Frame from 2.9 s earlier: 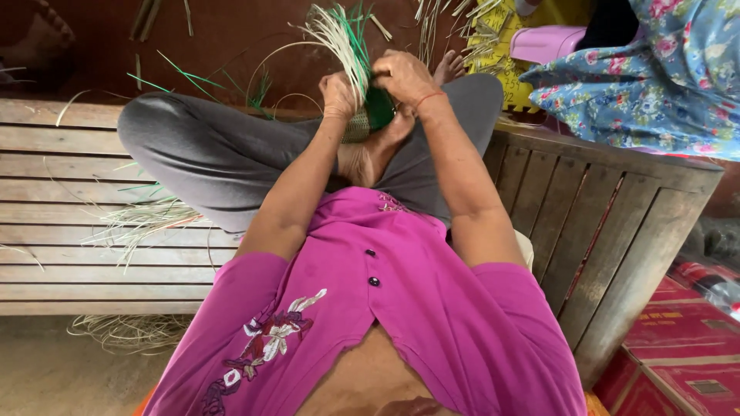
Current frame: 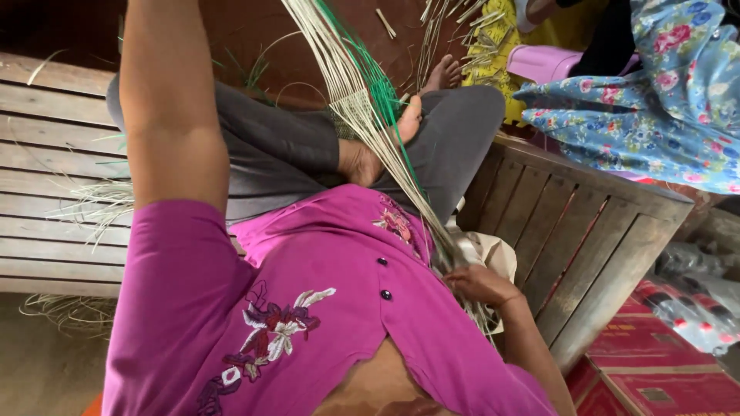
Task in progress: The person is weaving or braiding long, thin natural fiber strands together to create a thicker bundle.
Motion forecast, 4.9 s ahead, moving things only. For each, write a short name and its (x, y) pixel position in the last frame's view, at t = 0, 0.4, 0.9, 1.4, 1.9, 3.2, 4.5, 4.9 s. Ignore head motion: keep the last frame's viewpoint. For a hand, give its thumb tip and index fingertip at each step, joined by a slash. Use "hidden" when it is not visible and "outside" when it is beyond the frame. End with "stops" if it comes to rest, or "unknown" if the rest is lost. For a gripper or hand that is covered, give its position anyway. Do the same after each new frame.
right hand: (452, 283)/(443, 281) (437, 115)/(452, 128) (374, 70)/(372, 71) (358, 70)/(354, 60) (431, 45)/(447, 41) (338, 83)/(345, 89) (352, 39)/(356, 47) (399, 36)/(398, 40)

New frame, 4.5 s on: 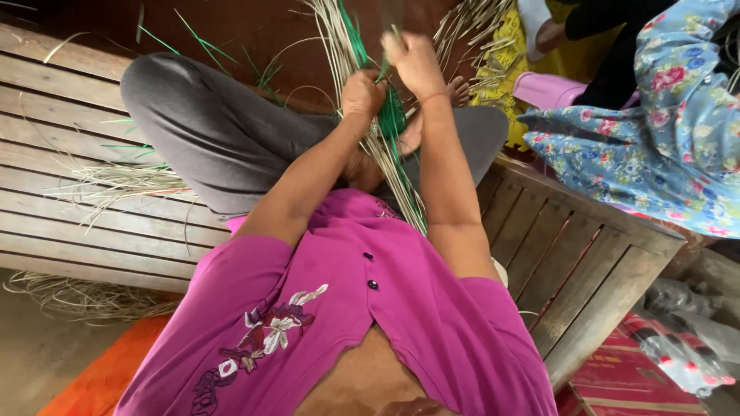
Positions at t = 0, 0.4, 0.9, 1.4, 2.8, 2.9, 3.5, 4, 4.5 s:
green and natural fiber weaving with long strands: (377, 113) (378, 112) (377, 124) (376, 117) (372, 112) (372, 114) (366, 105) (373, 101) (371, 100)
left hand: (381, 81)/(383, 81) (379, 73)/(371, 72) (388, 84)/(390, 90) (371, 74)/(364, 74) (378, 60)/(373, 66) (389, 53)/(389, 78) (325, 105)/(324, 104) (272, 91)/(254, 79) (178, 168)/(181, 168)
right hand: (375, 43)/(377, 51) (418, 45)/(417, 49) (360, 67)/(356, 76) (388, 64)/(383, 71) (500, 27)/(494, 15) (499, 20)/(503, 1) (380, 71)/(384, 71) (389, 68)/(391, 68) (388, 64)/(389, 65)

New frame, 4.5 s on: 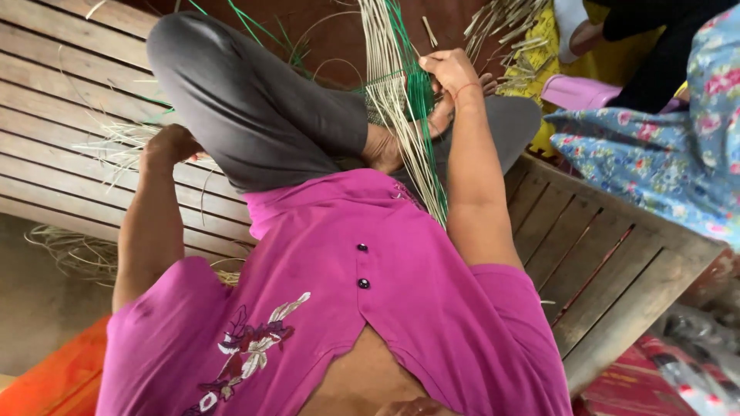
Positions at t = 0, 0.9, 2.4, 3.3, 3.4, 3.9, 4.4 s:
green and natural fiber weaving with long strands: (399, 95) (399, 100) (386, 103) stops
single pale fiber strand: (145, 150) (306, 90) hidden hidden hidden hidden hidden
left hand: (202, 147)/(204, 148) (367, 95)/(373, 90) (376, 90)/(366, 81) (368, 91)/(363, 94) (375, 96)/(370, 90) (360, 87)/(356, 89) (372, 89)/(373, 77)
right hand: (420, 60)/(421, 62) (408, 46)/(403, 41) (381, 105)/(377, 94) (377, 104)/(379, 96) (376, 92)/(381, 87) (392, 92)/(390, 89) (379, 79)/(385, 79)

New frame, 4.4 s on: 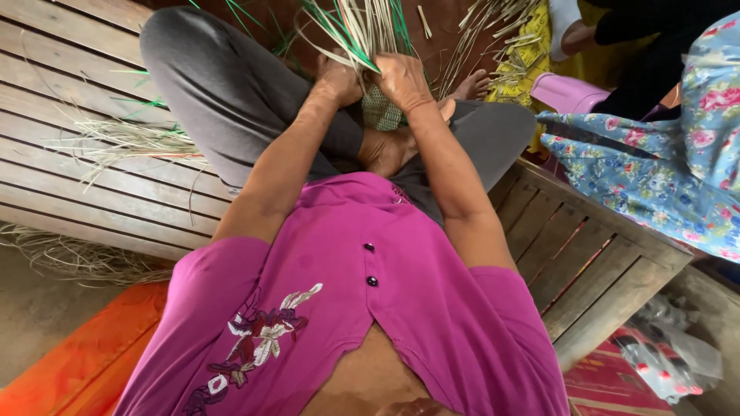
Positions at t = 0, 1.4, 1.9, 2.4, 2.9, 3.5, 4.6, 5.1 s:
green and natural fiber weaving with long strands: (379, 97) (383, 99) (385, 102) (387, 100) (388, 100) (391, 99) (394, 102) (396, 106)
left hand: (362, 77)/(364, 64) (369, 78)/(356, 74) (363, 83)/(360, 84) (365, 86)/(360, 84) (368, 86)/(364, 81) (370, 85)/(366, 84) (381, 83)/(377, 79) (385, 82)/(379, 85)
right hand: (372, 69)/(378, 69) (375, 78)/(385, 78) (381, 72)/(391, 68) (385, 69)/(398, 68) (388, 72)/(398, 67) (391, 66)/(397, 65) (399, 88)/(409, 82) (401, 91)/(408, 81)

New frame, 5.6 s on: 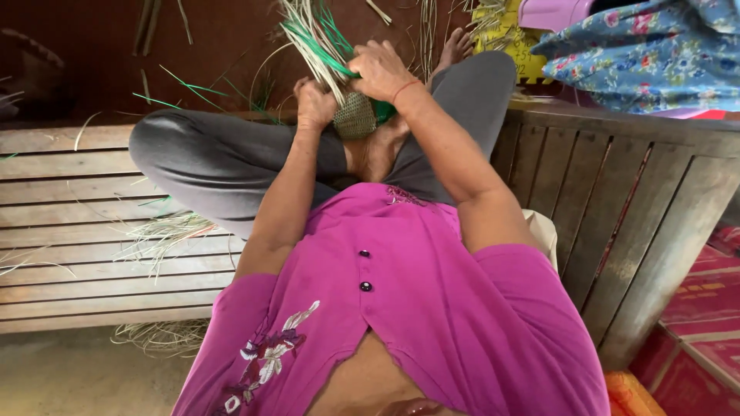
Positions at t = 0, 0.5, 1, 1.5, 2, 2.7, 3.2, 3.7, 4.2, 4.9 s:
left hand: (343, 84)/(339, 89) (351, 84)/(348, 80) (343, 90)/(344, 87) (346, 87)/(346, 88) (351, 75)/(342, 79) (345, 76)/(345, 85) (341, 82)/(339, 84) (353, 78)/(348, 78) stops
right hand: (351, 86)/(356, 79) (331, 65)/(350, 66) (351, 63)/(348, 53) (365, 80)/(370, 69) (352, 81)/(366, 73) (363, 82)/(375, 68) (360, 72)/(368, 67) (349, 50)/(350, 46) (362, 54)/(365, 56) (363, 53)/(368, 54)

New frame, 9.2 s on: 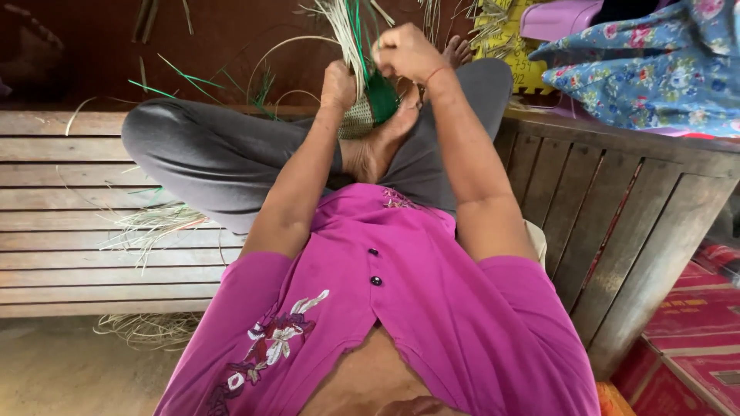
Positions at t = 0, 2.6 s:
right hand: (377, 58)/(374, 63) (484, 266)/(471, 271)

